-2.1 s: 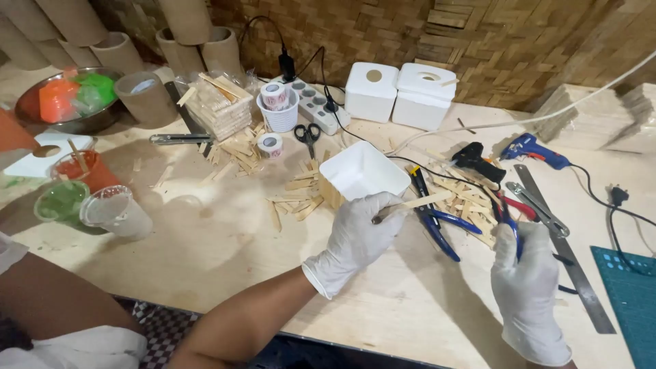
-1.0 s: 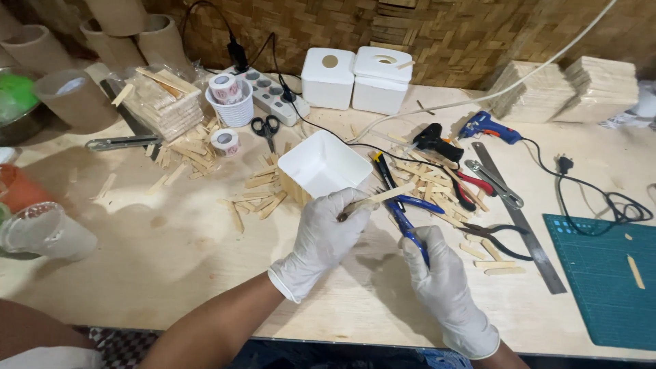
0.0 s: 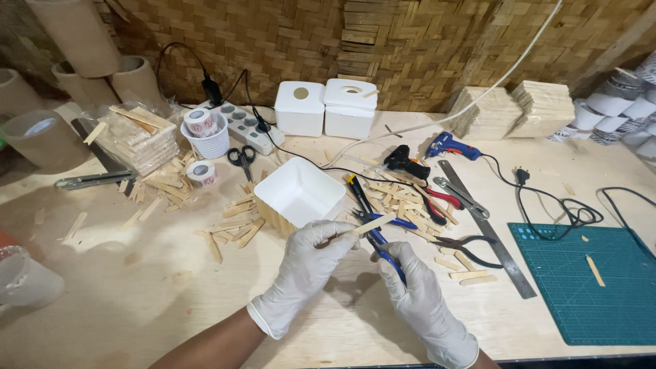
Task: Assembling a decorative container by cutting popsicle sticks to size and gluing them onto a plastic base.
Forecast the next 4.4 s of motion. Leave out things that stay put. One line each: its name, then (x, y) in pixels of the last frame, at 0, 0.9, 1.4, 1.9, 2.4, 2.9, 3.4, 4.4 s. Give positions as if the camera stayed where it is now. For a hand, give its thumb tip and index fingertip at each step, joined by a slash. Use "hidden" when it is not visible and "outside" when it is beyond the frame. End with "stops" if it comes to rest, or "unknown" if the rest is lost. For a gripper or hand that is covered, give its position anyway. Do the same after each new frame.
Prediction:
left hand: (356, 235)/(360, 233) (354, 237)/(359, 239) (354, 240)/(355, 249) (351, 241)/(350, 253) (353, 245)/(356, 253) (353, 246)/(357, 257) (352, 242)/(355, 251) (354, 241)/(345, 257)

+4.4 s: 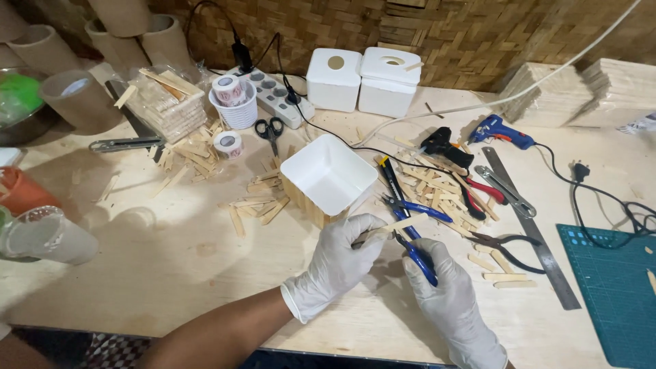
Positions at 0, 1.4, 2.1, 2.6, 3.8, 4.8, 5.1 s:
left hand: (385, 232)/(374, 249) (383, 236)/(374, 251) (383, 237)/(387, 245) (381, 239)/(367, 254) (384, 245)/(367, 259) (377, 234)/(385, 237) (386, 236)/(383, 249)
right hand: (407, 263)/(413, 246) (413, 262)/(411, 237) (410, 263)/(405, 257) (408, 268)/(408, 240) (408, 267)/(411, 257) (406, 263)/(413, 255) (410, 265)/(391, 257)

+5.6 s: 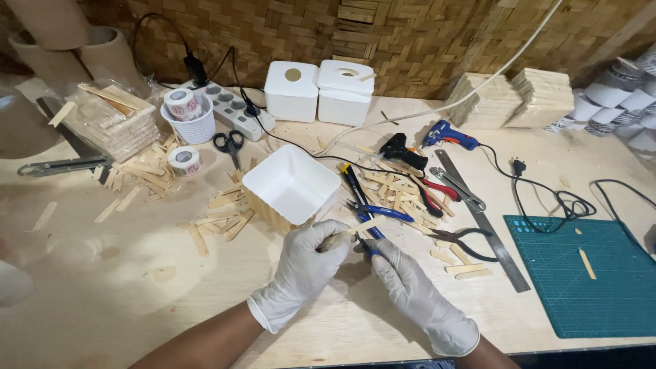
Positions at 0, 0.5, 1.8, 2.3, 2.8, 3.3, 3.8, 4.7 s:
wooden popsicle stick: (358, 229) (359, 230) (358, 226) (360, 227) (356, 227) (358, 225) (358, 222) (357, 215)
blue-handled cutting pliers: (371, 250) (371, 252) (375, 254) (380, 252) (378, 249) (383, 248) (381, 245) (379, 237)
left hand: (344, 240)/(351, 245) (346, 238)/(350, 249) (347, 236)/(338, 254) (350, 233)/(353, 233) (350, 236)/(353, 237) (354, 233)/(358, 238) (354, 233)/(357, 236) (350, 225)/(353, 238)
right hand: (376, 260)/(361, 249) (374, 261)/(362, 252) (367, 258)/(379, 257) (369, 260)/(383, 249) (367, 252)/(369, 237) (373, 253)/(376, 245) (369, 255)/(382, 246) (373, 241)/(367, 225)

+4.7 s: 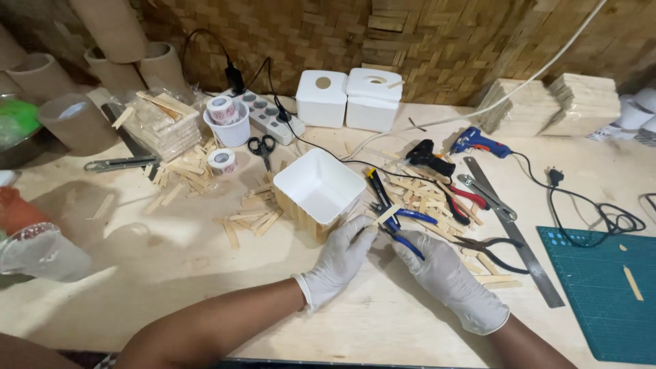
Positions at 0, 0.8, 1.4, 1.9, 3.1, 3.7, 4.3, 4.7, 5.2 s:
right hand: (396, 244)/(391, 229) (393, 247)/(393, 250) (394, 249)/(397, 248) (395, 252)/(404, 231) (401, 252)/(401, 241) (405, 254)/(412, 257) (403, 255)/(403, 258) (402, 256)/(401, 257) (401, 256)/(403, 247)

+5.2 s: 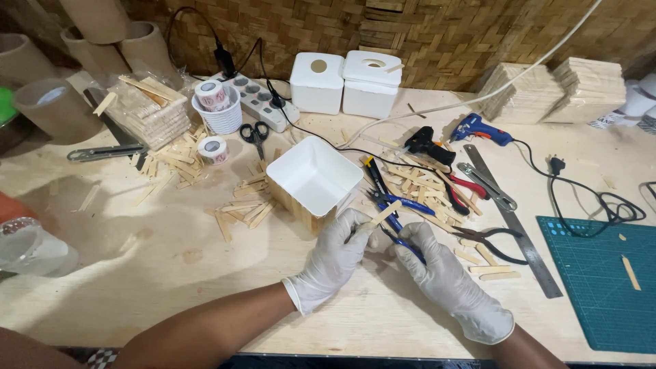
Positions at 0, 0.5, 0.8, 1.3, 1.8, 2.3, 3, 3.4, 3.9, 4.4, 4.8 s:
left hand: (369, 226)/(374, 234) (370, 228)/(372, 238) (372, 229)/(372, 240) (375, 229)/(374, 235) (372, 229)/(371, 240) (370, 230)/(371, 238) (368, 227)/(359, 240) (366, 226)/(363, 236) (368, 226)/(367, 225) (369, 231)/(368, 241) (370, 230)/(369, 241)
right hand: (399, 249)/(401, 240) (397, 249)/(393, 235) (397, 249)/(394, 241) (391, 248)/(392, 244) (390, 251)/(391, 243) (395, 252)/(390, 230) (396, 250)/(402, 237) (397, 251)/(400, 240) (393, 251)/(403, 238) (395, 248)/(392, 236) (395, 247)/(387, 235)

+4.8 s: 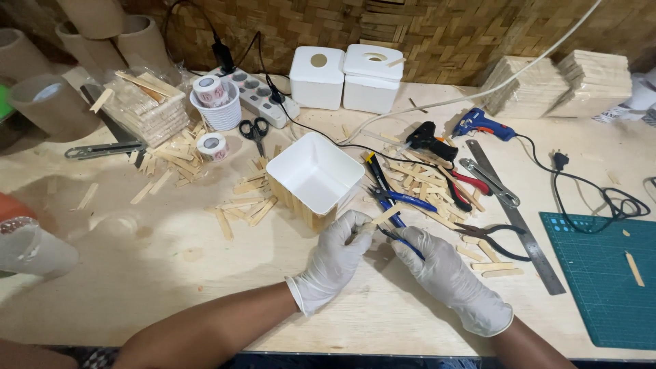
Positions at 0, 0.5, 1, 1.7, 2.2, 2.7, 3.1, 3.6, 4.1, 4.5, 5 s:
right hand: (395, 244)/(387, 232) (397, 244)/(386, 240) (398, 244)/(397, 257) (395, 247)/(393, 233) (396, 249)/(388, 227) (395, 249)/(405, 245) (398, 250)/(405, 242) (388, 245)/(392, 242) (386, 244)/(389, 239) (386, 247)/(386, 229) (390, 238)/(397, 238)

